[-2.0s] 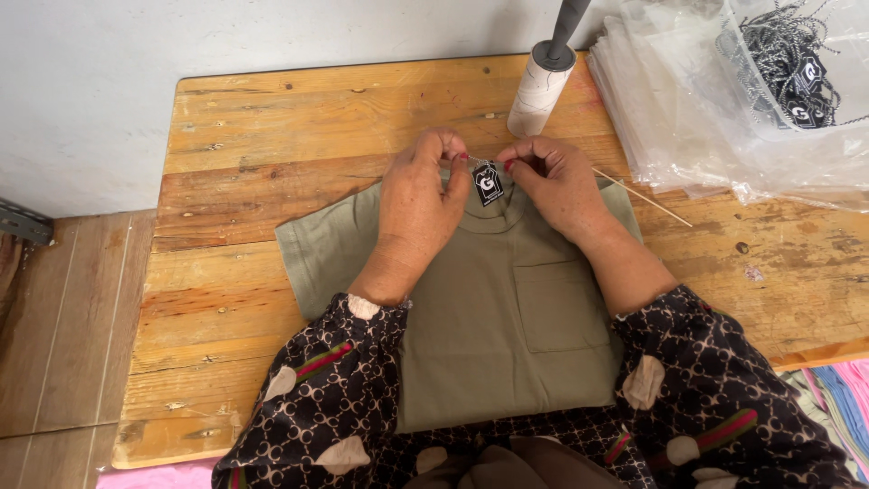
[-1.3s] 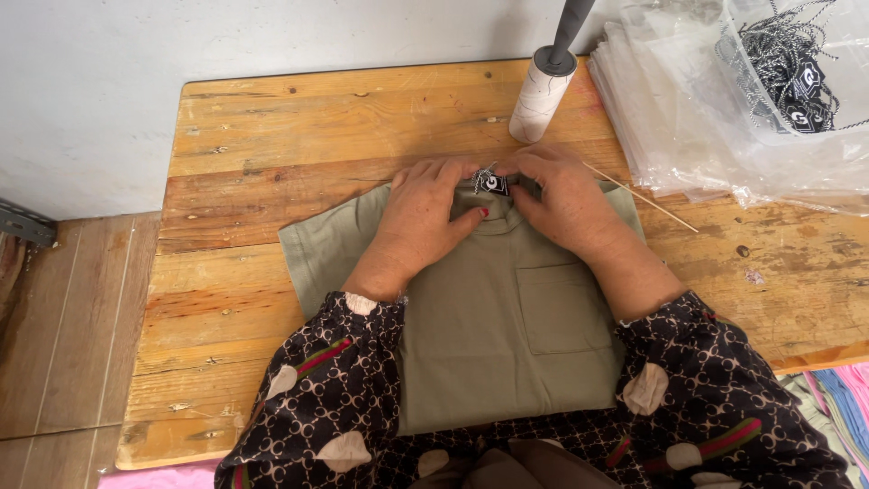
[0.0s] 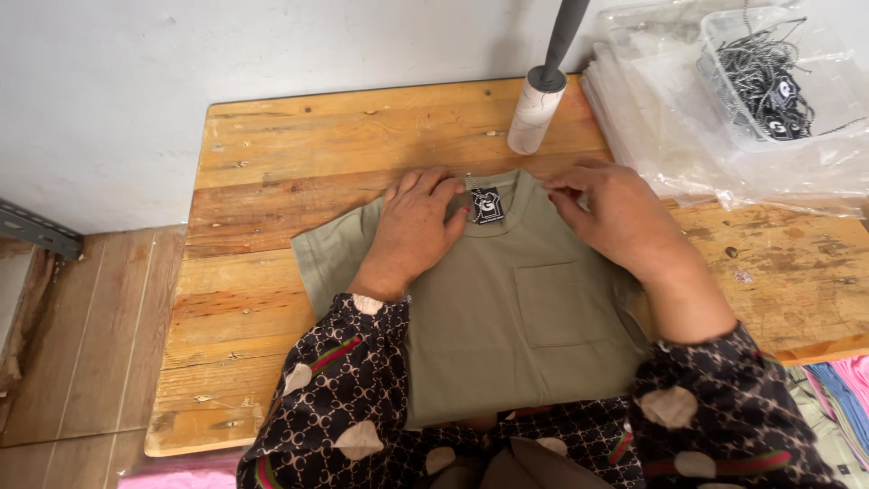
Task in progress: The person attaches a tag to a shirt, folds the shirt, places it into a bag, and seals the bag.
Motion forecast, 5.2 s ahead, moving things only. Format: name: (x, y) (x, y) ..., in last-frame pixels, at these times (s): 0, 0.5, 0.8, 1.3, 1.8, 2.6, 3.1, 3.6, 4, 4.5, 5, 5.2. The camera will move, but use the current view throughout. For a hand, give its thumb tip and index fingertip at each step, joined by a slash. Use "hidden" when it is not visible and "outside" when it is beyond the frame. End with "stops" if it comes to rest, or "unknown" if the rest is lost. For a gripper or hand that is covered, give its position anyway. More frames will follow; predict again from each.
olive green T-shirt: (492, 306) (458, 317) (468, 320) (451, 316) (446, 303) (584, 59) (449, 264) (445, 252) (445, 242) (442, 235) (440, 247) (444, 250)
black and white hang tag: (486, 205) (453, 232) (428, 217) (396, 214) (348, 162) outside hidden hidden hidden hidden hidden hidden
thin wooden stick: (635, 207) (635, 207) (566, 194) (639, 206) (626, 207) stops
left hand: (464, 212)/(460, 190) (429, 218)/(444, 193) (512, 222)/(514, 207) (493, 201)/(469, 178) (455, 148)/(451, 117) unknown
right hand: (555, 196)/(546, 190) (619, 271)/(613, 239) (592, 249)/(593, 211) (624, 274)/(647, 239) (590, 393)/(576, 336) outside (627, 369)/(598, 353) (627, 344)/(604, 329) (622, 292)/(608, 276) (611, 261)/(620, 222) (615, 268)/(620, 238) (530, 347)/(517, 292)

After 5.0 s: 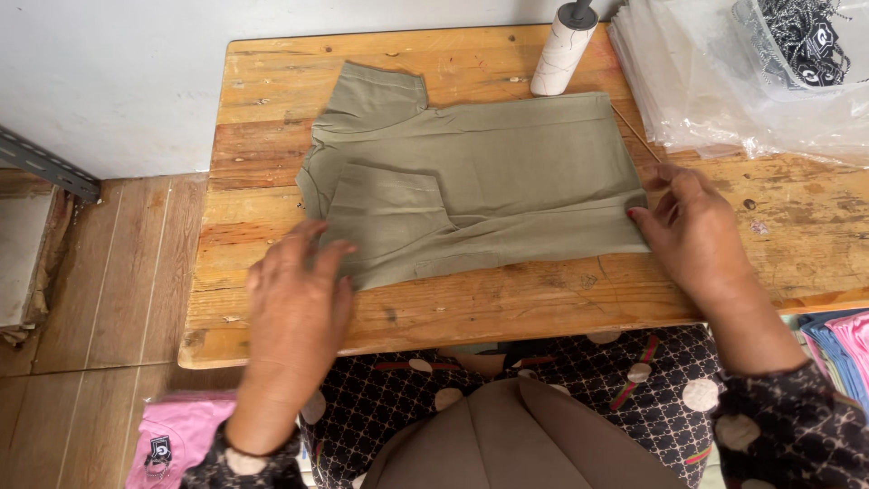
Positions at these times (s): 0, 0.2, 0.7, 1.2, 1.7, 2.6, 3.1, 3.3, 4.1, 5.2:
olive green T-shirt: (464, 183) (469, 184) (469, 181) (473, 190) (470, 192) (475, 196) stops
left hand: (354, 282)/(359, 248) (478, 296)/(466, 243) (490, 321)/(476, 263) (432, 324)/(425, 273) (432, 245)/(441, 234) (330, 292)/(322, 267) (389, 298)/(389, 263) (482, 320)/(467, 259) (408, 323)/(362, 277) (414, 323)/(365, 287)
right hand: (636, 213)/(644, 183) (549, 282)/(539, 229) (602, 288)/(602, 227) (627, 269)/(628, 258) (597, 225)/(590, 189) (660, 245)/(677, 207) (606, 259)/(599, 222) (537, 292)/(530, 234) (430, 212)/(417, 194) (470, 270)/(438, 269)

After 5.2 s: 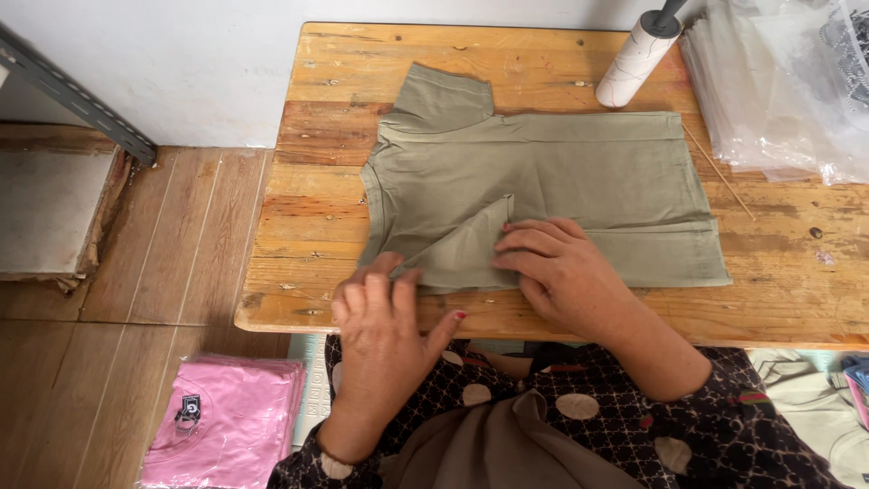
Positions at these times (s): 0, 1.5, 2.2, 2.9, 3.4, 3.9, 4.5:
olive green T-shirt: (536, 197) (531, 203) (537, 226) (546, 229) (539, 233) (536, 230) (530, 225)
left hand: (465, 311)/(420, 270) (426, 102)/(410, 72) (426, 192)/(427, 176) (410, 255)/(428, 245) (394, 172)/(400, 157) (381, 175)/(381, 160) (371, 168)/(373, 156)
right hand: (523, 266)/(492, 261) (584, 131)/(581, 114) (624, 153)/(610, 129) (683, 207)/(658, 192) (671, 165)/(666, 156) (706, 169)/(713, 147) (692, 154)/(707, 130)

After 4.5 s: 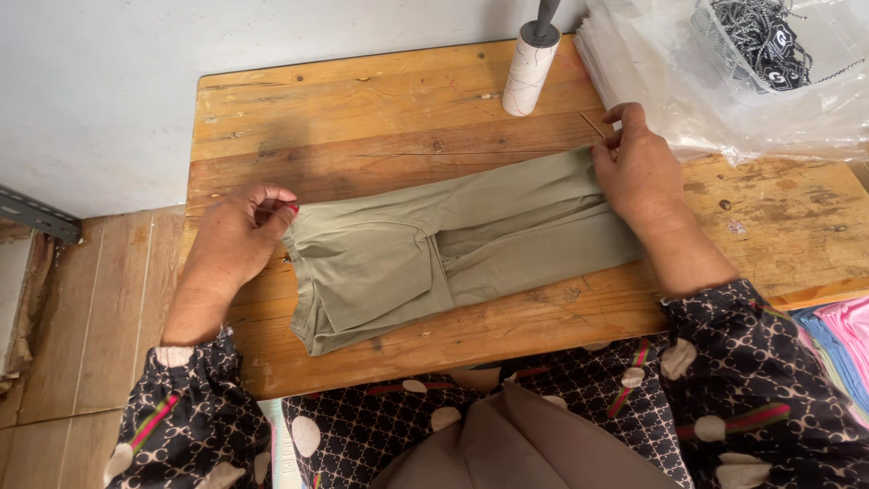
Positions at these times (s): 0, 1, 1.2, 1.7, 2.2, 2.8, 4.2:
olive green T-shirt: (462, 244) (465, 227) (465, 227) (460, 228) (460, 226) (465, 229) (454, 216)
left hand: (291, 216)/(292, 203) (435, 246)/(428, 206) (435, 246)/(427, 207) (410, 235)/(404, 192) (351, 234)/(358, 206) (284, 220)/(282, 207) (300, 217)/(282, 194)
right hand: (602, 150)/(610, 125) (504, 203)/(512, 168) (535, 183)/(557, 147) (525, 188)/(533, 147) (423, 283)/(417, 275) (590, 132)/(583, 127) (546, 171)/(540, 137)

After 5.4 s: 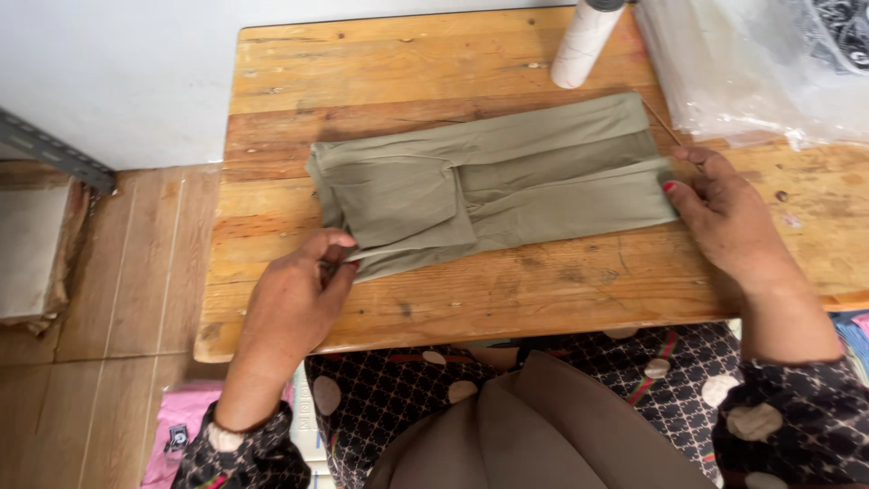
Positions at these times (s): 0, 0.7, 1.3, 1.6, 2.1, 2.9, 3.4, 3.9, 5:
olive green T-shirt: (496, 186) (496, 201) (494, 203) (497, 208) (500, 199) (504, 200) (506, 201) (499, 206) (510, 197)
left hand: (354, 268)/(355, 247) (357, 282)/(352, 264) (440, 345)/(438, 274) (347, 287)/(313, 251) (351, 242)/(358, 211) (363, 169)/(356, 155) (382, 186)/(388, 151) (469, 236)/(436, 178) (376, 264)/(367, 218)
right hand: (675, 186)/(677, 156) (679, 207)/(673, 194) (605, 249)/(586, 202) (520, 218)/(519, 151) (419, 249)/(400, 217) (434, 180)/(428, 128) (422, 233)/(420, 192) (532, 186)/(555, 140) (408, 200)/(422, 159)

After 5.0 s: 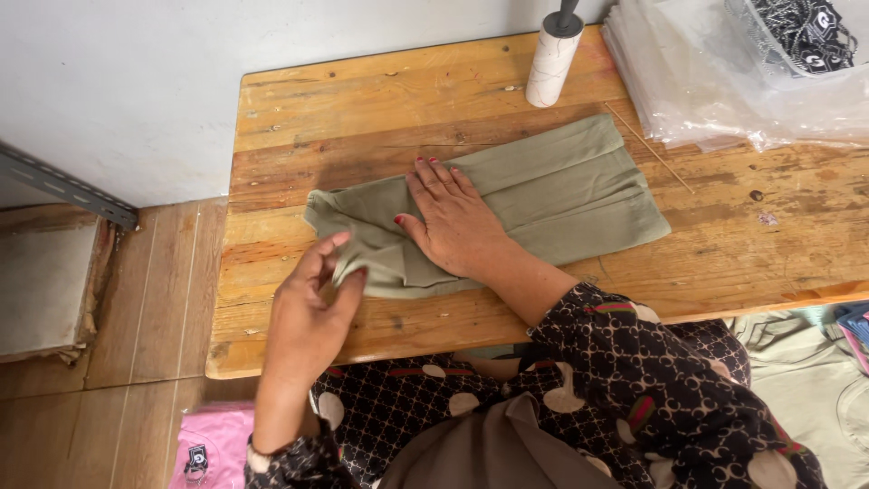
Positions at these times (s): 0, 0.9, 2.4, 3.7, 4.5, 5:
olive green T-shirt: (492, 211) (579, 181) (560, 216) (553, 203) (553, 204) (546, 223)
black and white hang tag: hidden (618, 132) (613, 185) (594, 193) (583, 198) hidden
left hand: (365, 280)/(356, 238) (558, 211)/(522, 167) (576, 253)/(539, 181) (601, 268)/(573, 214) (602, 265)/(573, 197) (545, 219)/(514, 167)
right hand: (398, 219)/(411, 180) (687, 110)/(606, 128) (608, 121)/(610, 100) (611, 194)/(603, 187) (583, 177)/(580, 144) (563, 171)/(563, 140)

